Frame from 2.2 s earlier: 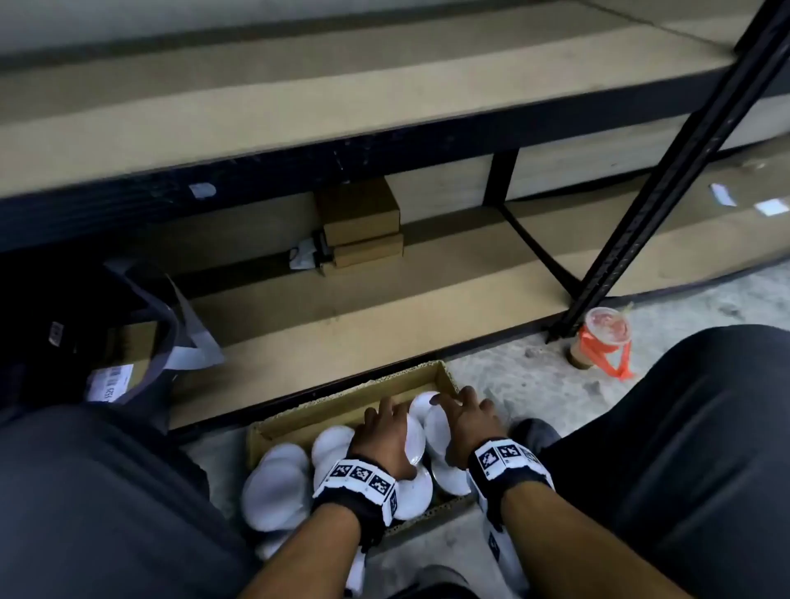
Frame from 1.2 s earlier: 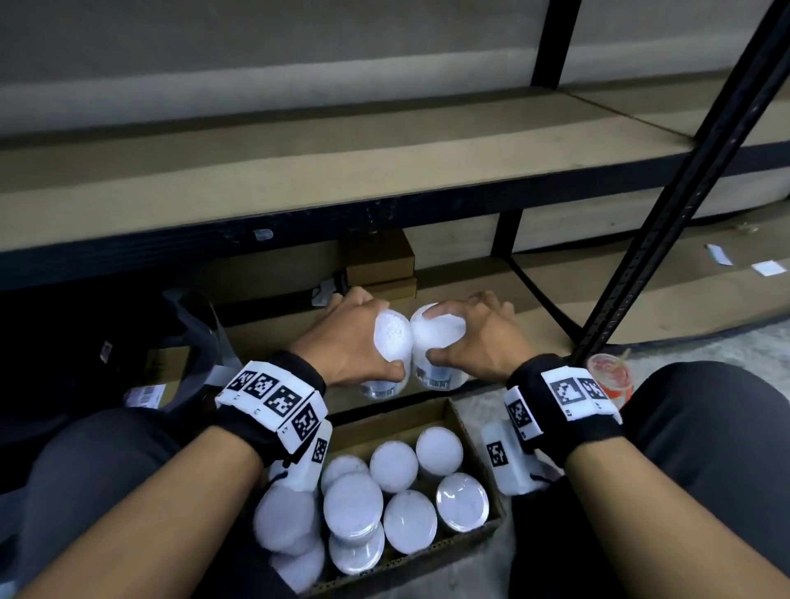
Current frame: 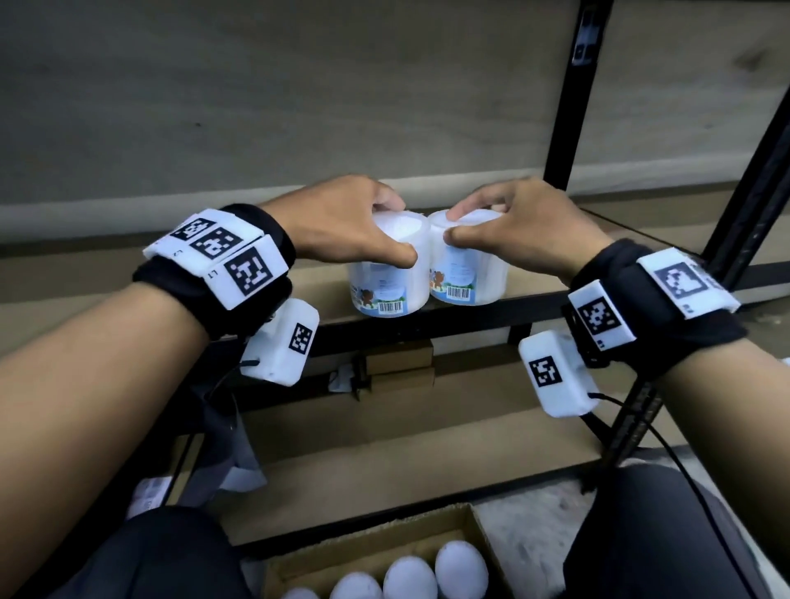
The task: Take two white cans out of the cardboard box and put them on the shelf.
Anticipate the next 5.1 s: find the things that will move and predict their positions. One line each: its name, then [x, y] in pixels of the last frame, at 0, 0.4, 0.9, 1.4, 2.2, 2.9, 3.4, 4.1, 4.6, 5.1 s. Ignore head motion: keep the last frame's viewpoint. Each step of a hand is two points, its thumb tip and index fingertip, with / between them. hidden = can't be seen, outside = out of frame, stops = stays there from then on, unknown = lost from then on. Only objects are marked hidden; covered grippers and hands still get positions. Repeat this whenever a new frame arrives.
white can: [390, 266] [389, 269] [390, 269] [391, 263] [394, 236] [396, 221] [397, 219] stops
white can: [468, 259] [461, 262] [460, 261] [459, 255] [449, 230] [445, 216] stops
left hand: [417, 255]/[407, 227] [409, 259]/[410, 227] [400, 254]/[412, 230] [404, 250]/[413, 228] [402, 223]/[409, 206] [405, 209]/[409, 194] [403, 205]/[409, 190] [406, 221]/[411, 187] [410, 261]/[410, 230] [385, 389]/[385, 358]
right hand: [452, 231]/[454, 219] [437, 238]/[452, 229] [471, 249]/[444, 229] [468, 245]/[444, 227] [457, 223]/[438, 207] [455, 200]/[440, 200] [454, 207]/[439, 196] [442, 212]/[437, 190] [438, 247]/[430, 223] [410, 369]/[397, 342]

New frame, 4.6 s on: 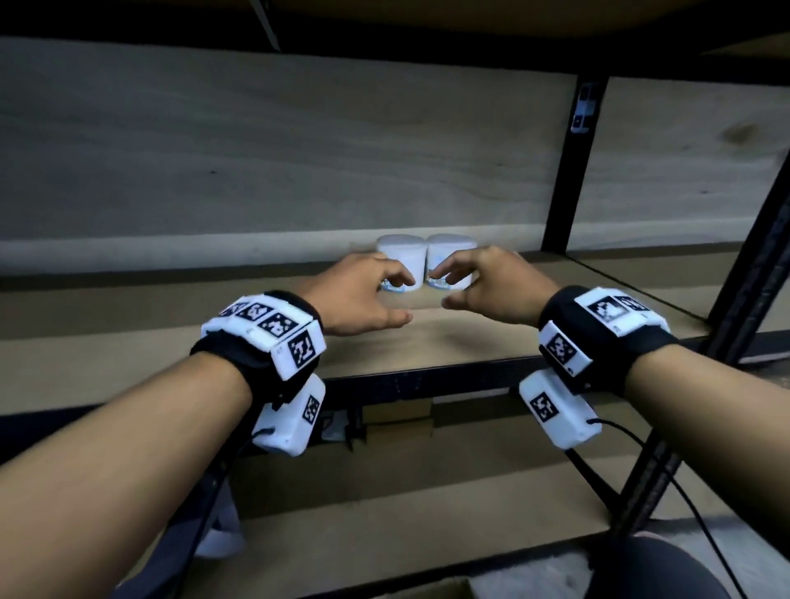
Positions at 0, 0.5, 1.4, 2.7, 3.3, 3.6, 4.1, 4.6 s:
white can: hidden outside outside outside outside [269, 594] [237, 542] [185, 484]
white can: hidden outside outside outside outside outside [292, 566] [222, 548]
left hand: [414, 317]/[414, 285] [381, 456]/[383, 420] outside outside outside outside/[293, 533] [266, 541]/[284, 455] [260, 445]/[279, 372]
right hand: [442, 303]/[434, 278] [409, 433]/[397, 403] outside outside outside outside/[332, 547] [319, 537]/[323, 475] [316, 432]/[326, 390]

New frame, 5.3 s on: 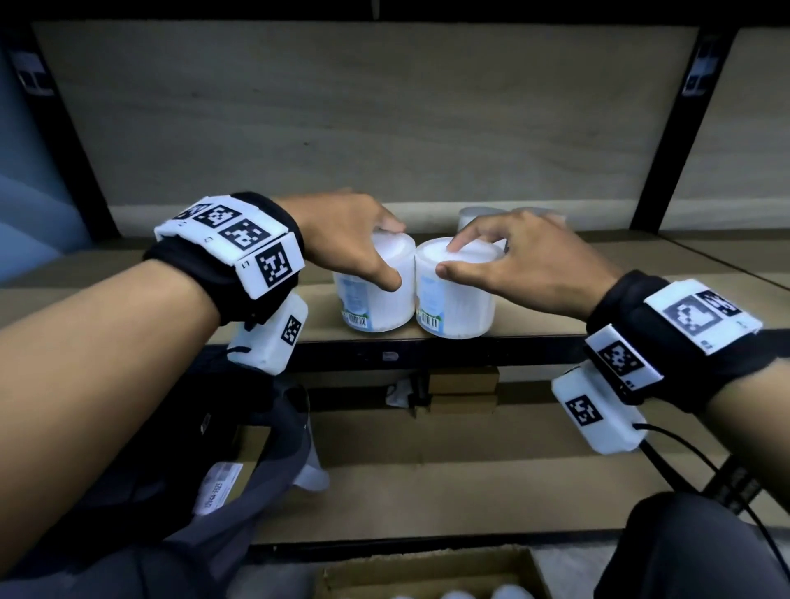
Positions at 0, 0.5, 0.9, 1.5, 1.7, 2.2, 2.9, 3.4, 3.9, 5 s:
white can: [375, 284] [374, 287] [374, 287] [372, 288] [373, 281] [379, 265] [383, 248] [384, 242] [384, 239] [393, 239]
white can: [457, 289] [451, 287] [450, 289] [447, 289] [444, 283] [440, 264] [435, 247] [432, 240] [431, 237] [439, 238]
left hand: [401, 285]/[401, 253] [405, 289]/[405, 249] [394, 285]/[401, 237] [386, 276]/[410, 252] [390, 271]/[409, 249] [391, 251]/[404, 233] [396, 232]/[404, 215] [395, 226]/[403, 210] [396, 226]/[403, 209] [450, 304]/[452, 271]
right hand: [444, 263]/[455, 252] [436, 262]/[448, 254] [433, 267]/[447, 255] [461, 275]/[433, 258] [453, 273]/[431, 252] [445, 255]/[428, 236] [440, 239]/[426, 223] [436, 233]/[422, 218] [435, 227]/[422, 213] [487, 301]/[476, 285]

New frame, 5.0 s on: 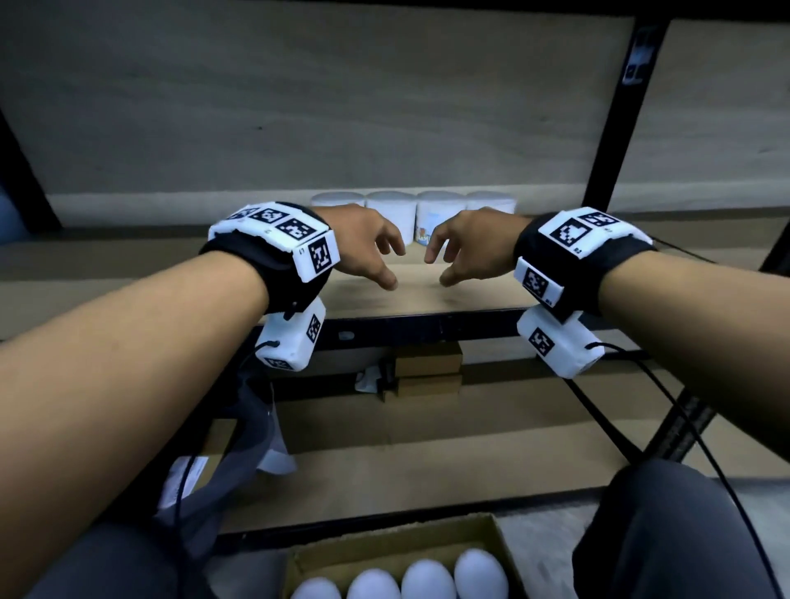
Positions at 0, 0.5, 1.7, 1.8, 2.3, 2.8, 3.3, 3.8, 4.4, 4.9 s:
white can: [427, 580] [427, 580] [427, 580] [427, 580] [434, 591] [437, 590] [438, 592] [438, 581] [433, 549] [413, 500]
white can: [480, 576] [480, 576] [480, 576] [480, 576] [473, 575] [469, 577] [467, 580] [468, 571] [467, 547] [466, 501]
left hand: [401, 282]/[404, 252] [433, 368]/[438, 323] [433, 563]/[434, 530] [435, 577]/[435, 541] [445, 597]/[442, 555] outside/[447, 564] outside/[442, 571] outside/[442, 555] [449, 583]/[436, 527] [440, 526]/[425, 466]
right hand: [438, 279]/[428, 264] [467, 353]/[452, 329] [487, 540]/[475, 523] [492, 568]/[479, 547] [474, 586]/[472, 553] [465, 597]/[466, 544] outside/[462, 551] outside/[461, 538] [470, 578]/[458, 519] [460, 523]/[446, 456]

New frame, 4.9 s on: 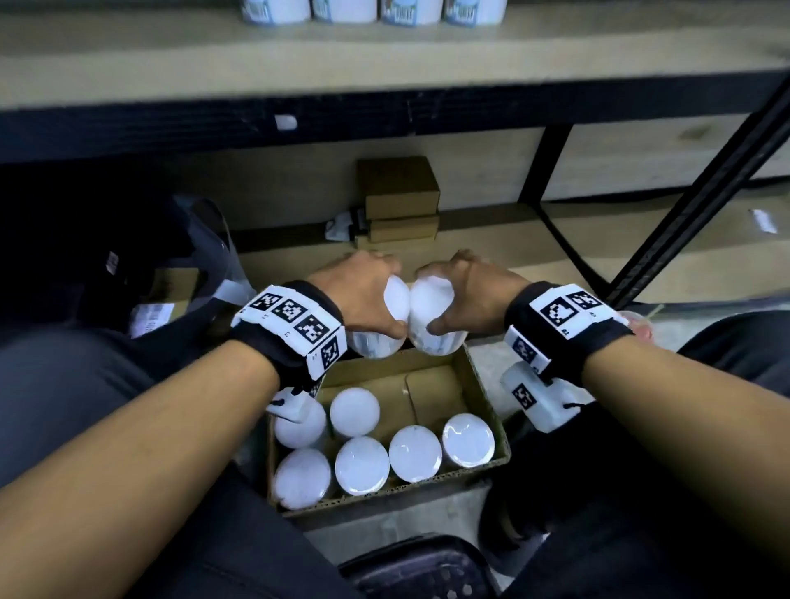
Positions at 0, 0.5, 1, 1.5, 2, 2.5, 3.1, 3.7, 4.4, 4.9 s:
white can: [381, 317] [333, 232] [191, 77] outside outside [37, 9] [26, 4] [38, 1] outside outside
white can: [436, 315] [420, 227] [293, 20] outside outside outside outside outside outside outside
left hand: [408, 335]/[395, 288] [376, 233]/[358, 192] [268, 39]/[248, 21] outside outside outside outside outside outside outside
right hand: [428, 333]/[417, 277] [400, 228]/[387, 184] [295, 31]/[291, 0] outside outside outside outside outside outside outside

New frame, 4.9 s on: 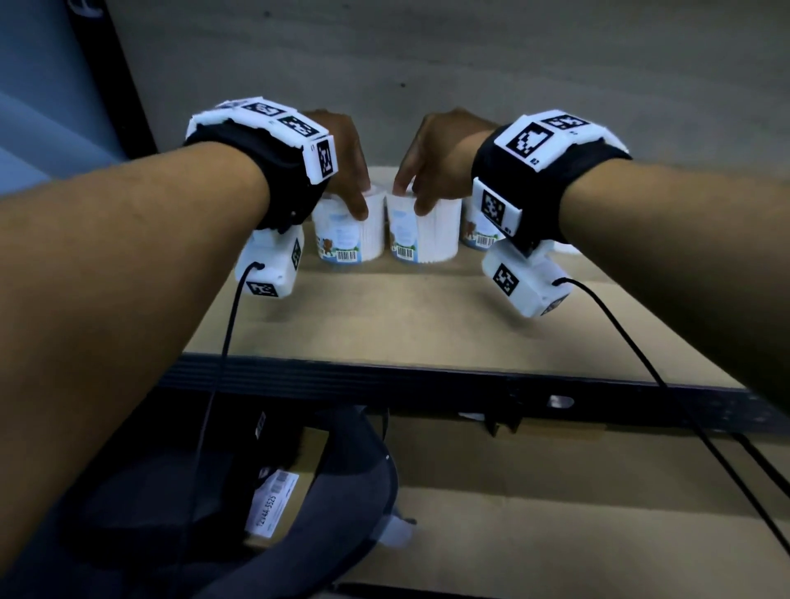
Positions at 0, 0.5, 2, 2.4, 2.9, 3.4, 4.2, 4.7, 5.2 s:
white can: [349, 226] [354, 214] [376, 216] [376, 216] [376, 216] [376, 216] hidden hidden hidden
white can: [423, 226] [424, 203] [606, 247] [606, 247] [606, 247] [606, 247] hidden hidden hidden
left hand: [370, 208]/[366, 187] [373, 202]/[368, 182] [430, 185]/[436, 154] [605, 227]/[603, 197] [775, 397]/[738, 353] [753, 574]/[724, 519] outside outside outside
right hand: [422, 206]/[401, 186] [419, 199]/[399, 179] [513, 188]/[490, 164] [654, 234]/[622, 204] outside/[775, 346] outside/[773, 554] outside outside outside

